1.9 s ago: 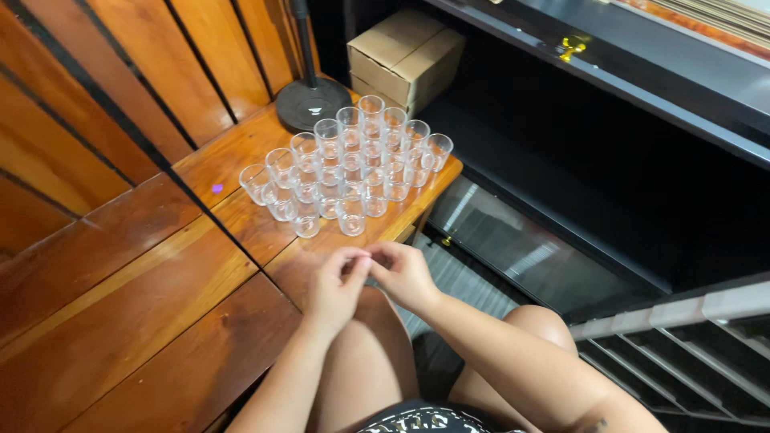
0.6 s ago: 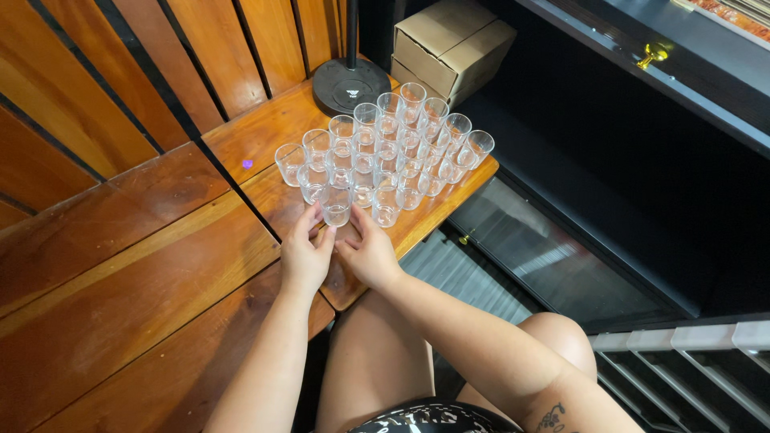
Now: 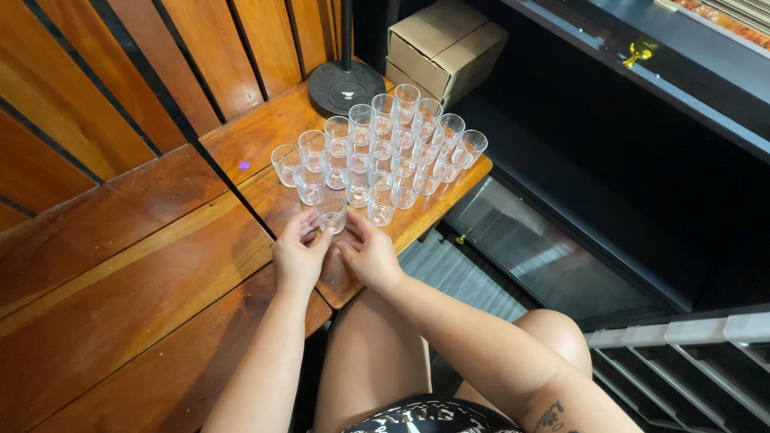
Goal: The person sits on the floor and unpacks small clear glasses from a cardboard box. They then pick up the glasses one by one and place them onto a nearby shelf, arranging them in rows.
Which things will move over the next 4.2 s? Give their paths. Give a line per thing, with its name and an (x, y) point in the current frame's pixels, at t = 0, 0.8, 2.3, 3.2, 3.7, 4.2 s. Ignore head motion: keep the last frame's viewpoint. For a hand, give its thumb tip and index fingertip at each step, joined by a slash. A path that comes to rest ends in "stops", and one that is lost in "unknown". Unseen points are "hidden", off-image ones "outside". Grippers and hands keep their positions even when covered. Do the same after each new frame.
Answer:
small clear glass: (331, 212) (388, 189) outside outside outside outside
left hand: (333, 230)/(313, 210) (393, 209)/(367, 185) (684, 11)/outside (693, 6)/outside (701, 11)/outside (688, 23)/outside
right hand: (339, 245)/(350, 210) (394, 212)/(410, 185) (680, 11)/outside (674, 7)/outside (676, 7)/outside (735, 66)/(720, 69)

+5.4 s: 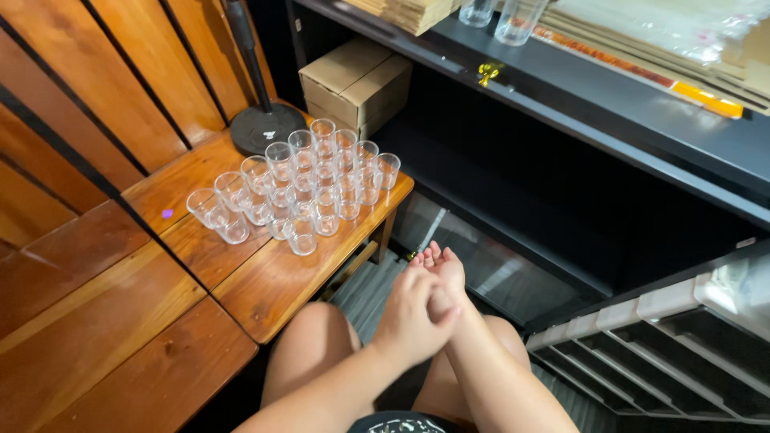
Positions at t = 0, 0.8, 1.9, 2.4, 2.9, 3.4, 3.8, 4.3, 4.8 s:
left hand: (454, 308)/(442, 291) (424, 323)/(415, 334) (288, 247)/(281, 242) (301, 254)/(286, 241) (305, 256)/(285, 236) stops
right hand: (445, 250)/(434, 246) (442, 228)/(431, 220) (331, 252)/(333, 238) (315, 260)/(325, 235) stops

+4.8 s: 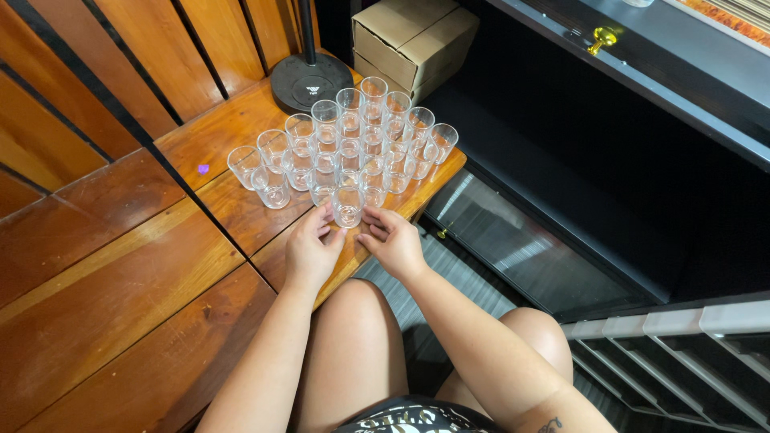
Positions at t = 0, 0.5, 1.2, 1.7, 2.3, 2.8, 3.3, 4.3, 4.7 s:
small clear glass: (348, 206) (349, 210) (455, 150) (697, 19) outside outside outside outside outside
left hand: (344, 232)/(329, 203) (348, 231)/(329, 208) (456, 174)/(429, 149) (655, 68)/(659, 23) (699, 19)/outside (690, 14)/outside (693, 16)/outside (688, 23)/outside (558, 177)/(560, 150)
right hand: (357, 237)/(364, 207) (352, 236)/(364, 209) (446, 174)/(468, 144) (658, 57)/(703, 24) (706, 7)/outside (692, 12)/outside (686, 13)/outside (762, 6)/outside (529, 264)/(538, 280)

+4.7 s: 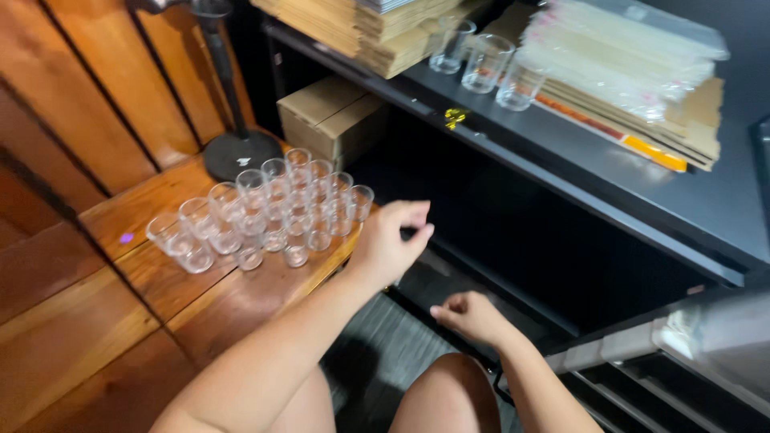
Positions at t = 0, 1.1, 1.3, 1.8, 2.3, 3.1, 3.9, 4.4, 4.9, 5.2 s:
left hand: (427, 227)/(427, 205) (253, 329)/(249, 315) (229, 318)/(226, 306) (178, 279)/(173, 271) (183, 268)/(169, 256) (193, 270)/(173, 250) (194, 273)/(172, 251) stops

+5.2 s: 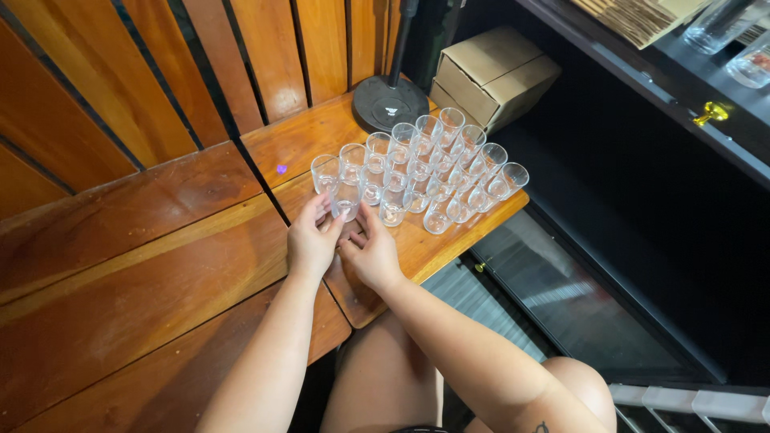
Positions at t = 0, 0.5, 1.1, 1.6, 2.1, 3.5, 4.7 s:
small clear glass: (345, 201) (353, 207) (489, 177) outside outside outside outside
left hand: (344, 217)/(326, 195) (356, 222)/(334, 194) (497, 201)/(475, 164) outside outside outside (471, 265)/(471, 249)
right hand: (340, 243)/(364, 202) (357, 246)/(377, 203) (487, 207)/(513, 177) (744, 177)/outside outside outside (531, 232)/(537, 217)

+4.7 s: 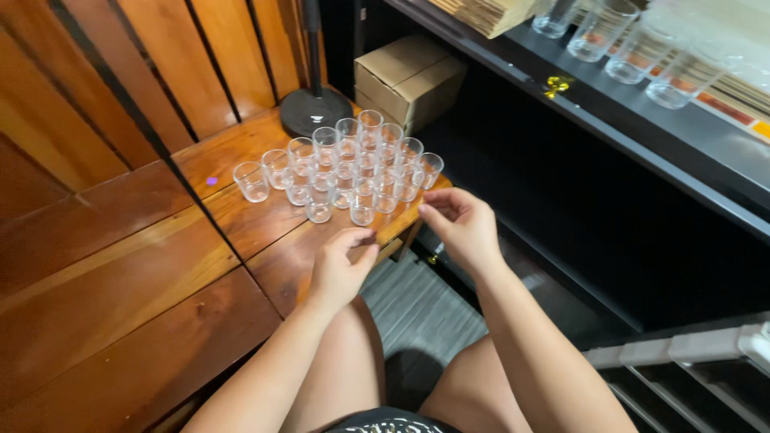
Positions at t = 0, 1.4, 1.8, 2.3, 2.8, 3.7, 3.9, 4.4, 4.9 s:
left hand: (375, 247)/(374, 232) (313, 223)/(300, 198) (313, 224)/(301, 199) (315, 227)/(297, 199) (315, 228)/(297, 200) (316, 231)/(301, 205) (316, 231)/(301, 206) (317, 231)/(302, 208) (326, 233)/(306, 212)
right hand: (418, 208)/(423, 195) (313, 239)/(336, 204) (316, 240)/(336, 203) (314, 242)/(332, 205) (316, 242)/(332, 204) (315, 241)/(331, 208) (315, 240)/(331, 208) (316, 240)/(332, 210) (324, 237)/(340, 213)

